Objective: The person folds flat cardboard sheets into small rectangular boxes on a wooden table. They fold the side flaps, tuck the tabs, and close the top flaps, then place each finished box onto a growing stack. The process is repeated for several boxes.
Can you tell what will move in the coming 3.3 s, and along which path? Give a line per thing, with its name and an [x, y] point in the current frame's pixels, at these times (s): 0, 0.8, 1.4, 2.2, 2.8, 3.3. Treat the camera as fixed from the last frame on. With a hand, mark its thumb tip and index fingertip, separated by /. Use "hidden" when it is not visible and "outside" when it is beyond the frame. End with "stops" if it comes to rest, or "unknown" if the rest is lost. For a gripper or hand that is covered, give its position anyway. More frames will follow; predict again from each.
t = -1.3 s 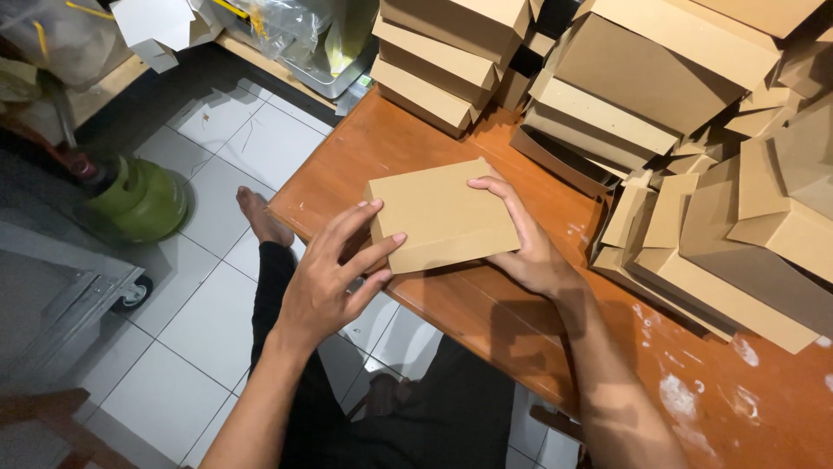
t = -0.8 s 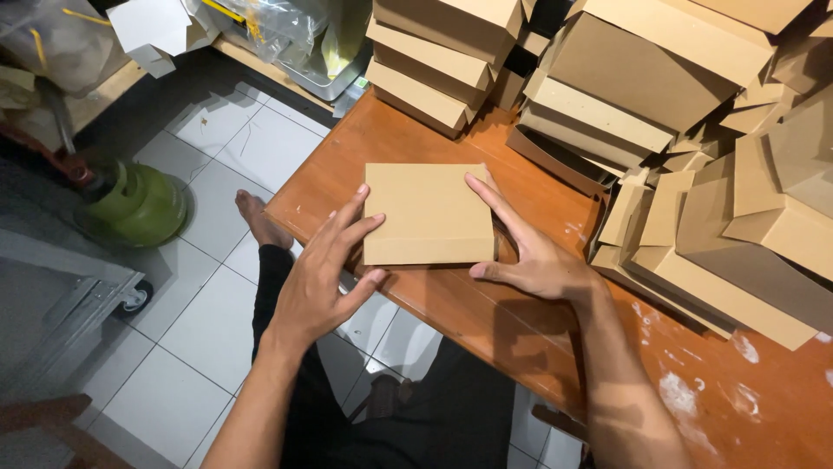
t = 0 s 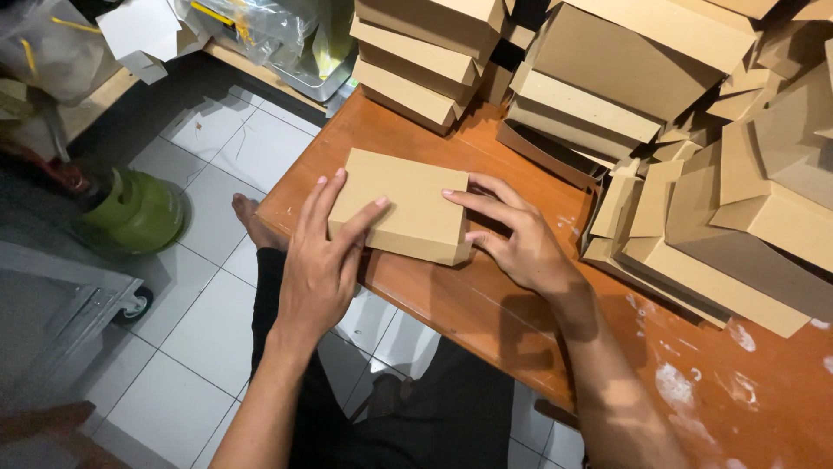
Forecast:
small brown cardboard box: [404, 206] [403, 198] [397, 195] [403, 191] [419, 196] outside
left hand: [359, 232]/[381, 199] [411, 236]/[378, 194] [359, 218]/[343, 165] [343, 216]/[344, 175] [392, 239]/[402, 206] outside
right hand: [462, 236]/[450, 196] [460, 243]/[445, 194] [438, 263]/[439, 194] [437, 251]/[442, 191] [454, 240]/[463, 182] [470, 219]/[478, 160]

